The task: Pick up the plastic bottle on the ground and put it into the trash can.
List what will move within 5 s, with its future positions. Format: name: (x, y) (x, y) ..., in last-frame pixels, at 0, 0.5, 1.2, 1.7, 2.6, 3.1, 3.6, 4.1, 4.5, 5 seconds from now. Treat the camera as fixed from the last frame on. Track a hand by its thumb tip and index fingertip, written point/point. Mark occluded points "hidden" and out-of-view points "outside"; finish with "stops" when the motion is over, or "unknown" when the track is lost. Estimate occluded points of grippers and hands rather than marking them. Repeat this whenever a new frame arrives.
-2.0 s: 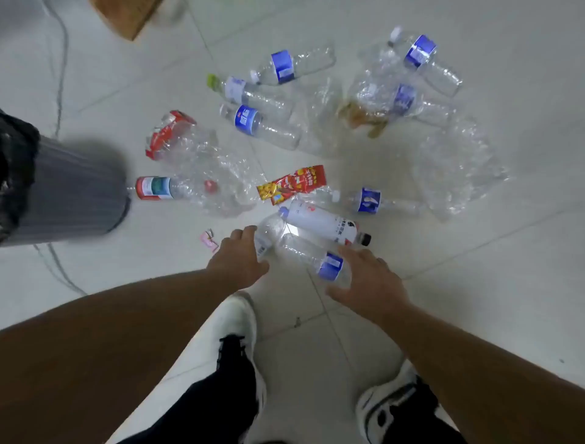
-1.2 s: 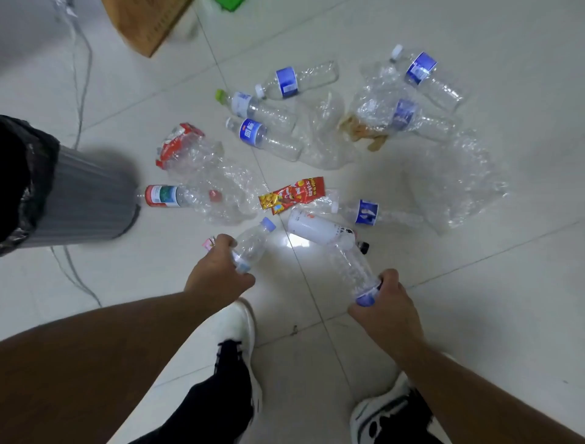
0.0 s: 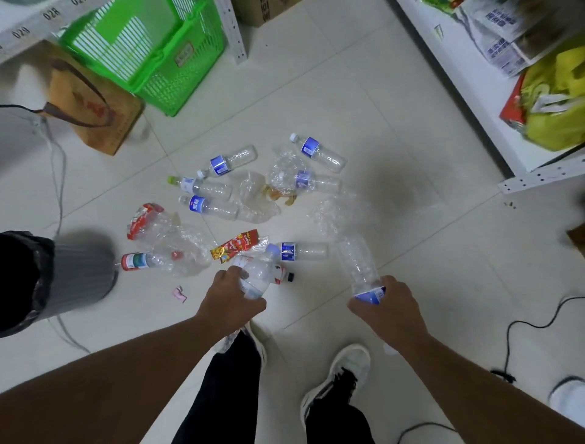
clear bottle with blue cap: (257, 276) (243, 217) (278, 205) (271, 213) (206, 178) outside outside hidden hidden hidden
clear bottle with blue label: (362, 272) (345, 232) (332, 212) (339, 211) (301, 168) (227, 86) hidden hidden hidden hidden
small clear plastic bag: (253, 197) (253, 197) (253, 197) (254, 203) (167, 225) outside outside hidden hidden hidden
large clear plastic bag: (336, 214) (336, 214) (346, 214) (330, 218) (313, 241) (252, 257) hidden hidden hidden hidden
left hand: (264, 304)/(249, 277) (243, 239)/(233, 217) (277, 220)/(270, 203) (271, 225)/(263, 208) (212, 200)/(199, 182) outside/(16, 146) unknown
right hand: (350, 303)/(371, 293) (325, 245)/(354, 245) (320, 221)/(339, 213) (335, 228)/(351, 220) (294, 203)/(324, 187) (200, 169)/(278, 140) unknown

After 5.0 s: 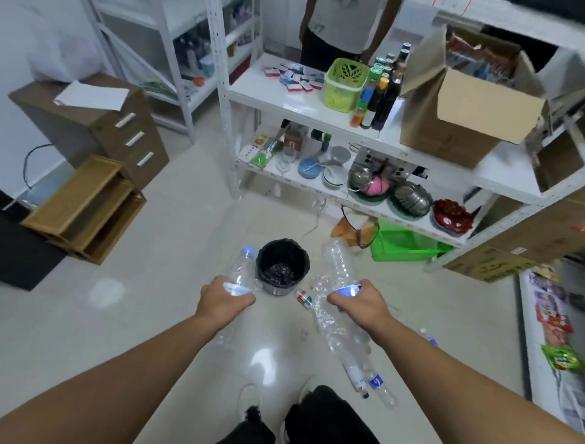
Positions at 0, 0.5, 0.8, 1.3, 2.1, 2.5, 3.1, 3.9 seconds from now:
clear bottle with blue cap: (239, 279) (243, 232) (260, 211) (275, 204) (291, 222) (290, 254) (285, 253) hidden
clear bottle with blue label: (342, 273) (336, 240) (342, 234) (343, 244) (317, 274) (301, 292) (296, 278) (287, 268)
small clear plastic bag: (229, 331) (241, 275) (261, 248) (269, 227) (272, 232) (281, 241) (293, 251) hidden
large clear plastic bag: (340, 330) (333, 285) (336, 272) (333, 276) (293, 284) (282, 300) (275, 288) (286, 272)
left hand: (253, 297)/(238, 290) (261, 248)/(244, 246) (277, 224)/(262, 226) (289, 212)/(275, 213) (295, 229)/(287, 218) (291, 262)/(285, 248) (268, 252)/(269, 248) (285, 261)/(285, 255)
right hand: (330, 298)/(349, 297) (329, 254)/(343, 254) (338, 238)/(350, 241) (336, 237)/(349, 243) (306, 251)/(313, 263) (293, 273)/(299, 283) (288, 259)/(299, 269) (305, 282)/(313, 288)

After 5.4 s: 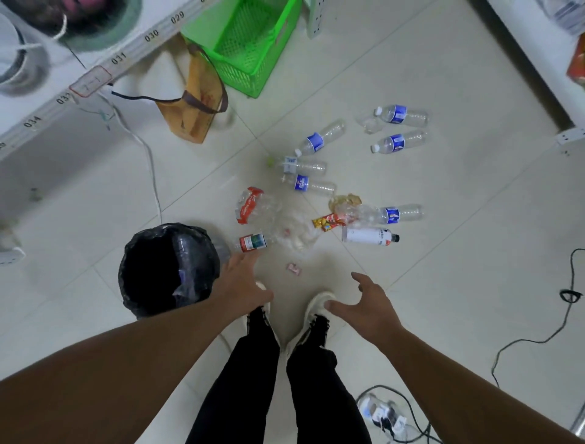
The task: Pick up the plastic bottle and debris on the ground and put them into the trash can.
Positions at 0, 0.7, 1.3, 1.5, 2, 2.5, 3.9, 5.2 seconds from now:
clear bottle with red cap: (262, 240) (262, 240) (264, 249) (270, 255) (289, 253) (298, 254) (268, 215) (257, 198)
white bottle with black cap: (369, 236) (369, 236) (353, 246) (354, 252) (391, 241) (398, 247) (343, 223) (364, 188)
clear and red packaging bag: (256, 207) (256, 207) (256, 207) (256, 207) (256, 207) (256, 207) (262, 203) (240, 182)
clear bag with brown tape: (351, 209) (351, 209) (351, 209) (351, 209) (351, 209) (351, 209) (356, 209) (417, 195)
left hand: (275, 295)/(263, 249) (288, 273)/(273, 243) (271, 261)/(271, 228) (276, 272)/(266, 238) (298, 278)/(282, 242) (312, 277)/(292, 252) (275, 229)/(260, 212) (273, 224)/(245, 196)
right hand: (326, 303)/(351, 270) (354, 261)/(367, 236) (352, 261)/(361, 243) (353, 269)/(363, 252) (391, 264)/(403, 242) (400, 271)/(409, 241) (346, 239)/(355, 221) (357, 218)/(378, 193)

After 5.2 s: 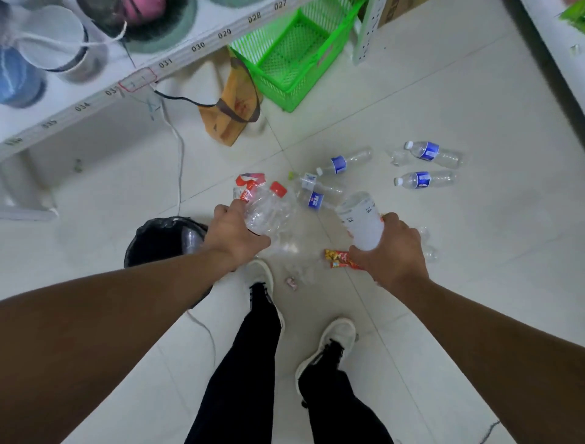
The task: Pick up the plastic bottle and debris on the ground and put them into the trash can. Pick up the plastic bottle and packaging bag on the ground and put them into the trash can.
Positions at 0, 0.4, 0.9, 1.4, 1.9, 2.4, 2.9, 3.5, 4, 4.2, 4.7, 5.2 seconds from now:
clear bottle with red cap: (261, 210) (234, 272) (163, 271) (153, 281) (153, 281) (153, 281) hidden hidden hidden hidden hidden hidden
white bottle with black cap: (363, 222) (344, 250) (273, 270) (198, 274) (134, 269) (149, 285) hidden hidden hidden hidden hidden hidden
clear and red packaging bag: (251, 190) (223, 250) (159, 253) (176, 247) stops
clear bag with brown tape: (420, 240) hidden hidden hidden (199, 236) (196, 259) stops
left hand: (266, 239)/(247, 206) (242, 306)/(217, 275) (169, 294)/(137, 277) (131, 307)/(112, 281) (108, 337)/(94, 317) (120, 322)/(105, 300) (187, 315)/(173, 285) (308, 300)/(292, 264) (338, 295)/(330, 253) (330, 298)/(320, 258) (313, 292)/(301, 253) (316, 279)/(310, 245)
right hand: (349, 251)/(376, 231) (333, 279)/(360, 258) (262, 300)/(286, 279) (187, 304)/(211, 278) (124, 302)/(148, 261) (156, 314)/(177, 265) (265, 328)/(293, 282) (396, 332)/(425, 289) (421, 334)/(454, 298) (411, 333)/(445, 297) (386, 306)/(412, 269) (389, 268)/(396, 244)

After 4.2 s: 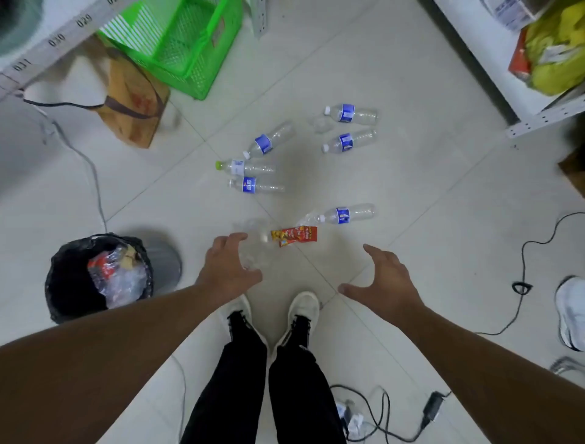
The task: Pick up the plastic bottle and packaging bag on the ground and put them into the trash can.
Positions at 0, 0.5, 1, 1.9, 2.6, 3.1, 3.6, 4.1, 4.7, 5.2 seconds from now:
crumpled transparent bag: (256, 240) (256, 240) (256, 235) (272, 233) (288, 198) (275, 173) (274, 189) (245, 188) (253, 216) (229, 253)
clear bottle with blue label: (347, 214) (347, 214) (345, 214) (379, 226) (365, 194) (331, 188) (336, 182) (356, 182) (358, 190) (343, 218)
clear bottle with blue label: (256, 185) (256, 185) (256, 185) (256, 185) (256, 185) (256, 185) (254, 202) (225, 208) (236, 235) (225, 270)
left hand: (262, 274)/(247, 238) (247, 273)/(230, 238) (269, 262)/(255, 230) (266, 253)/(254, 253) (275, 224)/(260, 217) (269, 194)/(261, 181) (265, 214)/(253, 192) (241, 221)/(223, 199) (254, 248)/(223, 229) (245, 278)/(209, 268)
right hand: (338, 285)/(366, 243) (317, 266)/(337, 226) (334, 233)/(336, 208) (375, 241)/(383, 220) (358, 209)/(366, 188) (326, 197)/(330, 182) (332, 193)/(335, 177) (349, 197)/(355, 178) (355, 210)/(360, 183) (339, 244)/(344, 211)

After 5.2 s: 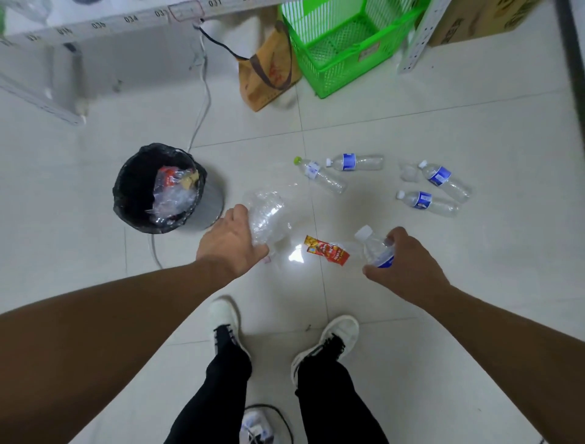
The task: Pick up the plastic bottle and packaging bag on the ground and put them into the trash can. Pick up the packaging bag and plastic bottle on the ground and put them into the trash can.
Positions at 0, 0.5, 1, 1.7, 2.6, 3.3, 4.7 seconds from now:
crumpled transparent bag: (269, 215) (174, 213) (95, 222) (115, 197) (168, 165) stops
clear bottle with blue label: (381, 254) (259, 246) (154, 228) (183, 194) (134, 180) hidden (135, 173)
clear bottle with blue label: (256, 229) (137, 226) (36, 246) (56, 216) (42, 133) (42, 133) hidden
left hand: (266, 247)/(244, 220) (161, 238)/(139, 218) (69, 252)/(51, 245) (98, 221)/(86, 216) (76, 180)/(77, 168) (70, 202)/(70, 191) (245, 239)/(243, 221)
right hand: (363, 271)/(386, 247) (249, 260)/(278, 244) (157, 247)/(191, 216) (171, 202)/(205, 187) (132, 185)/(166, 177) (146, 192)/(184, 184) (328, 286)/(362, 274)

